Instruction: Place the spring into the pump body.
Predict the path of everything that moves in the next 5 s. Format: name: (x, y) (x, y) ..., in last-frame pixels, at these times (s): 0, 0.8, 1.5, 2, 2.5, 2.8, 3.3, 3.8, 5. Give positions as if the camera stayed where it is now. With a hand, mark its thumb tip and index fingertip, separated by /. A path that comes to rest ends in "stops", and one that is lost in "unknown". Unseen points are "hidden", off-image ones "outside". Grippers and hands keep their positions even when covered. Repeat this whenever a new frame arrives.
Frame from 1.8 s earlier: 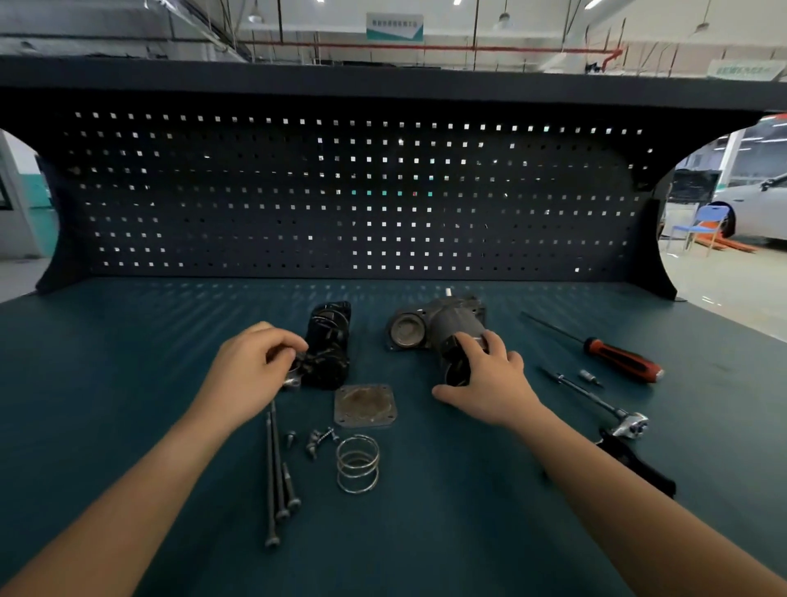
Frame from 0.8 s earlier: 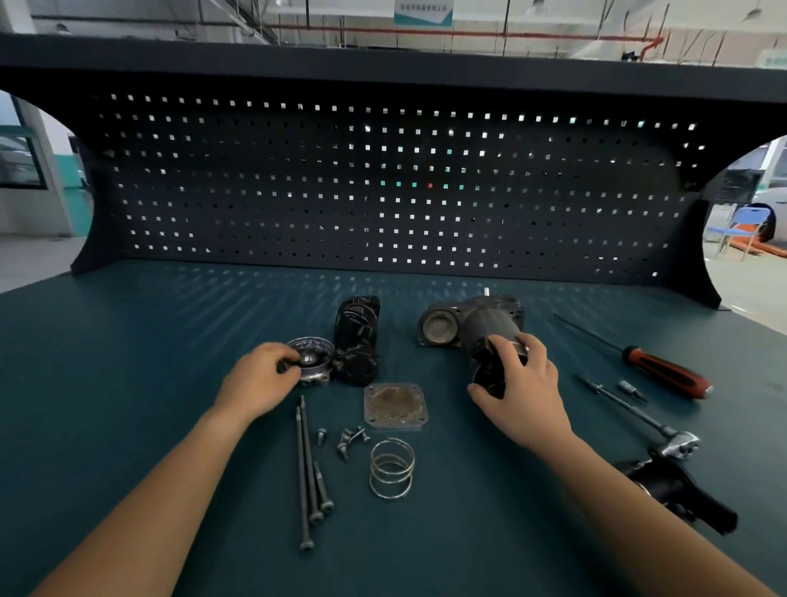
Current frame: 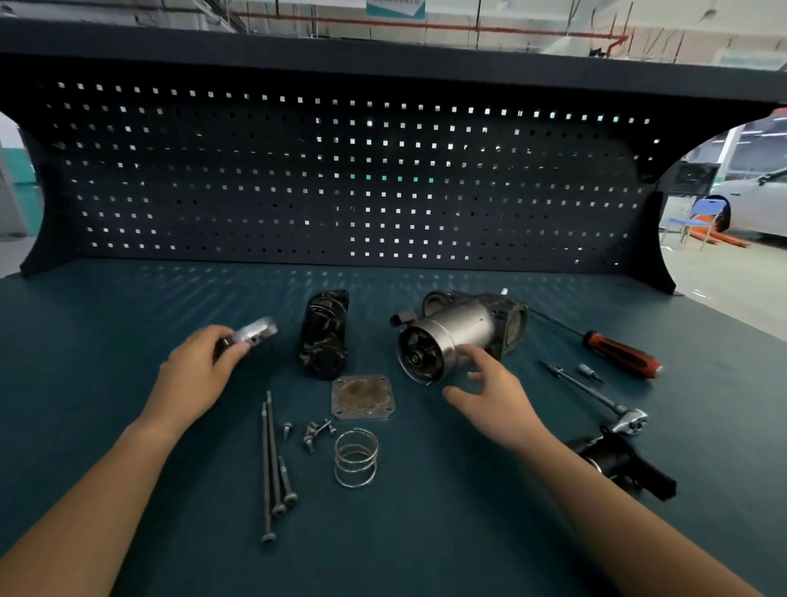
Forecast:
grey metal pump body with motor: (462, 330) (455, 331) (464, 329) (464, 329) (464, 329) (464, 329) (464, 329) (460, 324) (452, 343)
round silver end cap: (250, 335) (353, 340) (408, 364) (412, 368) (449, 391) (464, 398) (463, 399) (332, 317) (215, 371)
left hand: (243, 341)/(235, 335) (313, 332)/(338, 336) (365, 343)/(400, 364) (398, 368)/(405, 367) (441, 391)/(465, 363) (462, 405)/(481, 373) (372, 364)/(379, 351) (321, 337)/(309, 319) (343, 333)/(321, 297)
right hand: (443, 384)/(452, 341) (461, 356)/(448, 316) (431, 373)/(420, 385) (419, 386)/(404, 389) (448, 407)/(452, 356) (465, 413)/(470, 392) (479, 400)/(488, 408) (425, 350)/(445, 302) (440, 373)/(441, 355)

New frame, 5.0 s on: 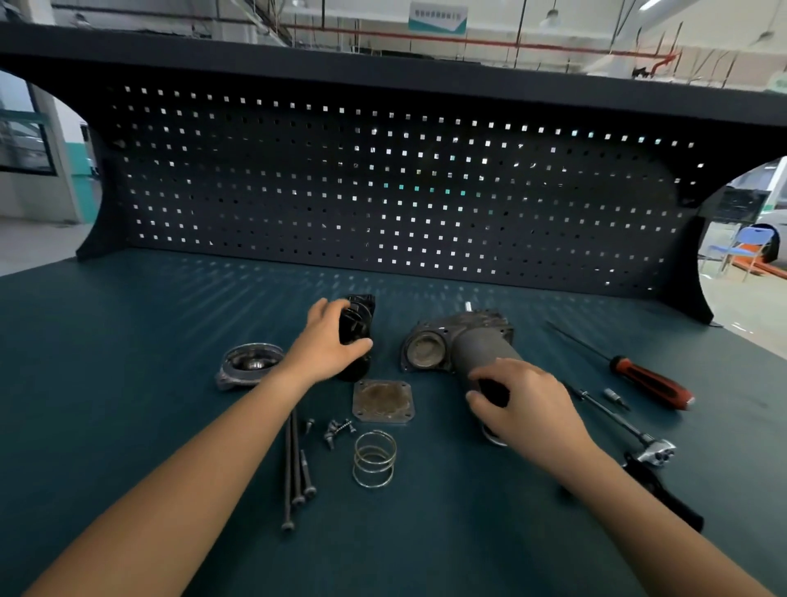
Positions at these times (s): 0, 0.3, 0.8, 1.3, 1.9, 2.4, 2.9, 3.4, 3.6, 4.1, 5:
grey metal pump body with motor: (477, 354) (485, 366) (485, 366) (485, 366) (482, 370) (485, 370) (493, 366) (489, 368) (487, 359) (493, 355) (546, 348)
metal coil spring: (375, 459) (366, 461) (441, 333) (427, 348) (430, 355) (422, 359) (402, 354) (381, 349) (383, 360) stops
black cylindrical component: (354, 335) (350, 331) (326, 331) (333, 330) (342, 337) (333, 342) (340, 342) stops
left hand: (368, 337)/(349, 300) (353, 330)/(337, 313) (319, 336)/(305, 316) (319, 331)/(313, 316) (319, 335)/(319, 322) (338, 331)/(316, 310) (427, 367)/(441, 347) (431, 391)/(425, 368) (485, 417)/(469, 387) (504, 387)/(472, 366) (518, 415)/(504, 394)
right hand: (463, 384)/(464, 365) (352, 473)/(344, 441) (437, 326)/(431, 319) (425, 341)/(422, 336) (421, 333)/(429, 312) (416, 334)/(429, 312) (450, 364)/(493, 305) (456, 349)/(485, 290) (419, 326)/(409, 293) (419, 341)/(419, 322) (521, 300)/(528, 287)

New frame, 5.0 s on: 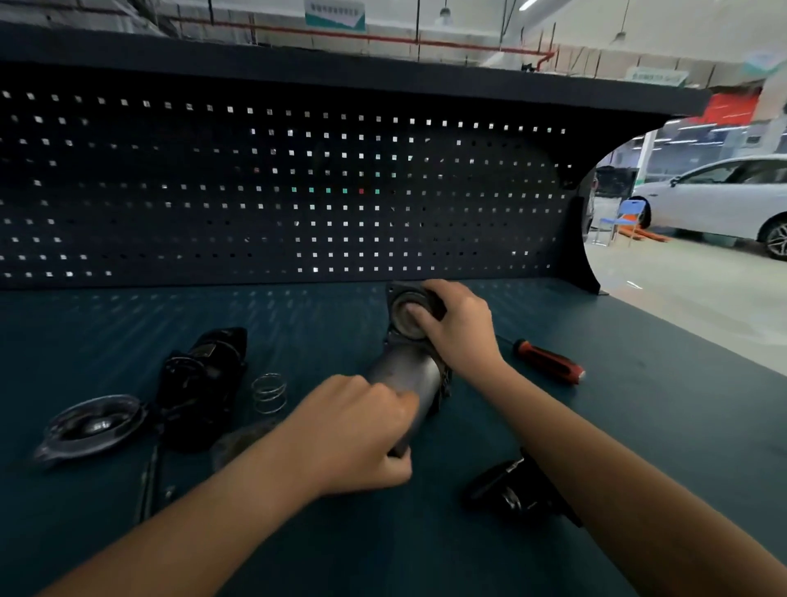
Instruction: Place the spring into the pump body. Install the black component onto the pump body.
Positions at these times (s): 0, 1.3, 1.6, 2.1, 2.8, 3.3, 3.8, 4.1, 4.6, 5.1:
grey metal pump body with motor: (409, 368) (446, 385) (462, 390) (390, 388) (362, 381) (362, 389) (338, 381) (330, 381) stops
metal coil spring: (269, 393) (269, 393) (269, 393) (269, 393) (269, 393) (269, 393) (269, 393) (269, 393) (278, 316) (407, 364)
black cylindrical component: (202, 386) (202, 386) (202, 386) (202, 386) (202, 386) (202, 386) (202, 386) (197, 383) (178, 386) (213, 407)
left hand: (407, 436)/(389, 416) (481, 488)/(459, 409) (469, 494)/(453, 434) (396, 494)/(389, 431) (387, 493)/(360, 445) (393, 459)/(377, 381) (271, 390)/(242, 330) (212, 386)/(193, 371) (182, 383)/(167, 383) (199, 354)/(176, 348)
right hand: (409, 305)/(417, 289) (495, 299)/(482, 320) (537, 334)/(522, 353) (460, 329)/(440, 339) (440, 327)/(426, 355) (448, 324)/(441, 347) (406, 326)/(432, 313) (266, 344)/(266, 344) (284, 318)/(297, 322) (420, 365)/(425, 357)

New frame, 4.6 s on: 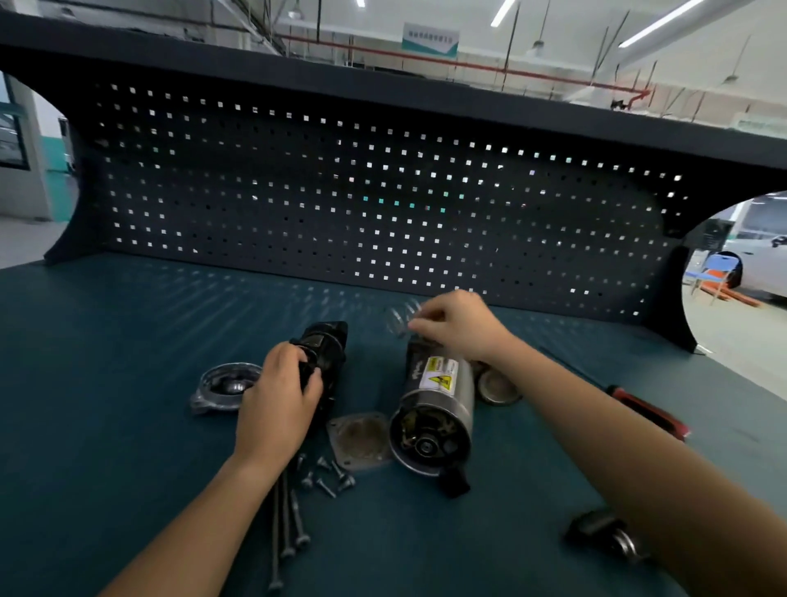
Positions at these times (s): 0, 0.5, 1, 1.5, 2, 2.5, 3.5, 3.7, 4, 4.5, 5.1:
metal coil spring: (402, 319) (515, 387) (510, 386) (505, 385) (504, 383) hidden hidden hidden hidden hidden hidden
black cylindrical component: (316, 366) (417, 403) (742, 528) (654, 516) (608, 484) (575, 468) (570, 519) (580, 532) (569, 532) (565, 523) (550, 457)
left hand: (315, 363)/(303, 361) (375, 341)/(356, 333) (563, 477)/(501, 432) (588, 539)/(546, 492) (576, 515)/(535, 487) (536, 500)/(521, 466) (599, 551)/(560, 517) (636, 581)/(582, 511) (615, 564)/(562, 486) (596, 533)/(559, 470) (567, 484)/(533, 426)
right hand: (407, 322)/(414, 328) (526, 390)/(530, 383) (516, 373)/(512, 376) (508, 376)/(512, 376) (510, 377)/(510, 378) (540, 353)/(537, 373) (496, 389)/(518, 407) (495, 420)/(498, 429) (495, 408)/(494, 417) (506, 385)/(510, 410) (521, 346)/(553, 380)

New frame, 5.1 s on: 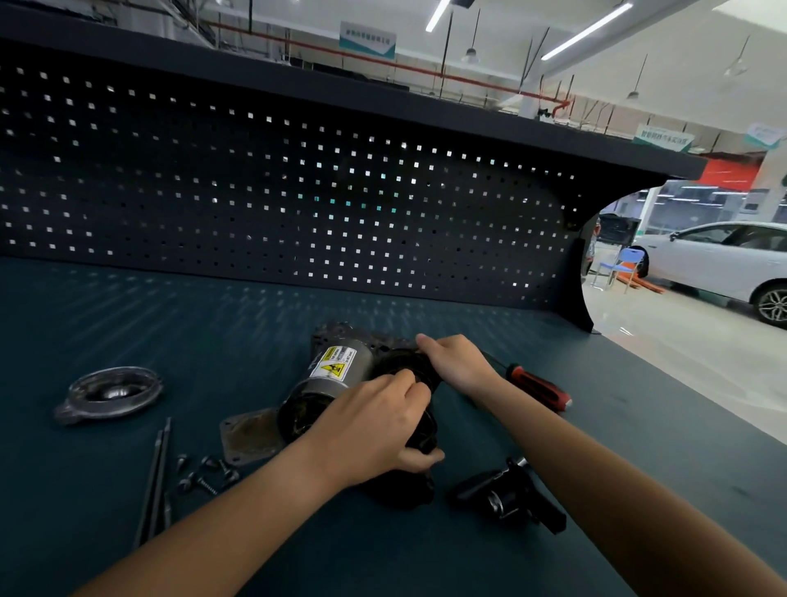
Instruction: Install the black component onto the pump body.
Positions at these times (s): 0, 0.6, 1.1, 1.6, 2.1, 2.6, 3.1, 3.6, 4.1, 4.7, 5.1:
grey metal pump body with motor: (334, 369) (334, 372) (334, 359) (340, 351) (337, 365) (334, 359) (348, 370) (340, 377) (338, 378) (332, 377) (344, 377)
black cylindrical component: (411, 428) (406, 423) (405, 414) (405, 416) (399, 423) (398, 416) (399, 412) (398, 412) (398, 416) (390, 420) (387, 421)
medium-length steel bolt: (167, 511) (167, 511) (167, 511) (167, 511) (167, 511) (167, 511) (167, 511) (167, 511) (163, 529) (281, 413) (379, 372)
left hand: (442, 455)/(414, 404) (425, 464)/(395, 424) (439, 414)/(416, 371) (439, 426)/(405, 378) (401, 497)/(405, 398) (402, 486)/(405, 387) (354, 443)/(358, 367) (191, 450)/(204, 448) (195, 544)/(200, 533) (274, 434)/(298, 416) (367, 381)/(386, 378)
right hand: (416, 332)/(442, 361) (427, 346)/(408, 347) (417, 373)/(413, 349) (419, 372)/(418, 348) (419, 378)/(416, 352) (419, 375)/(415, 358) (427, 376)/(419, 356) (427, 377)/(418, 355) (422, 382)/(415, 358) (417, 376)/(417, 358) (413, 376)/(414, 359)

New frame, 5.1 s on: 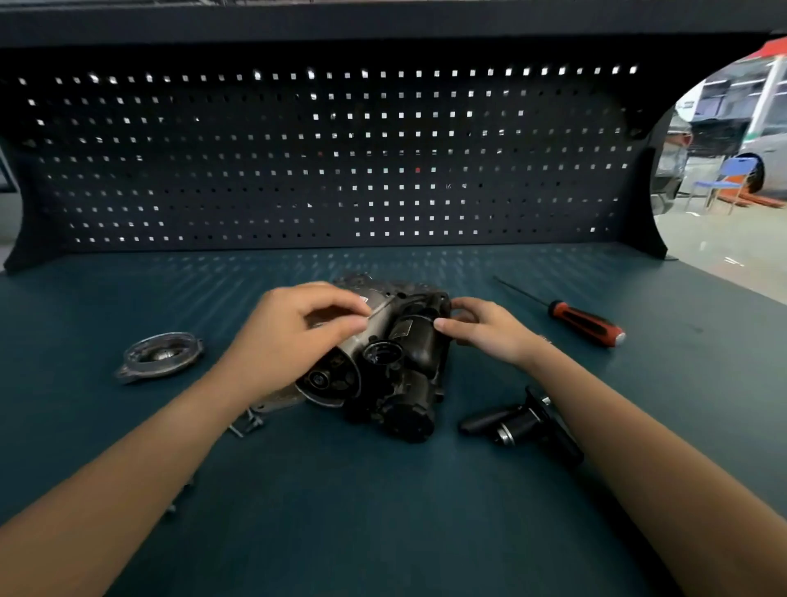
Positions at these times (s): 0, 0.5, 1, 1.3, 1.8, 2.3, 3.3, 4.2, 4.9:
grey metal pump body with motor: (363, 326) (348, 346) (340, 313) (348, 348) (343, 352) (354, 314) (354, 309) (348, 303) (341, 305)
black cylindrical component: (409, 367) (411, 373) (410, 373) (409, 371) (408, 374) (412, 372) (408, 366) (377, 366) (374, 360)
medium-length steel bolt: (374, 313) (426, 320) hidden hidden hidden (435, 321) (436, 314) (422, 335) (415, 334)
left hand: (363, 323)/(375, 316) (426, 328)/(430, 326) (439, 311)/(431, 300) (442, 312)/(424, 302) (442, 315)/(429, 306) (406, 447)/(402, 318) (401, 421)/(406, 318) (332, 408)/(369, 310) (364, 413)/(374, 331)
right hand: (431, 319)/(436, 303) (429, 319)/(436, 305) (431, 322)/(433, 309) (432, 325)/(437, 309) (430, 329)/(436, 301) (431, 331)/(436, 300) (432, 316)/(439, 292) (415, 343)/(439, 328) (405, 340)/(431, 311)

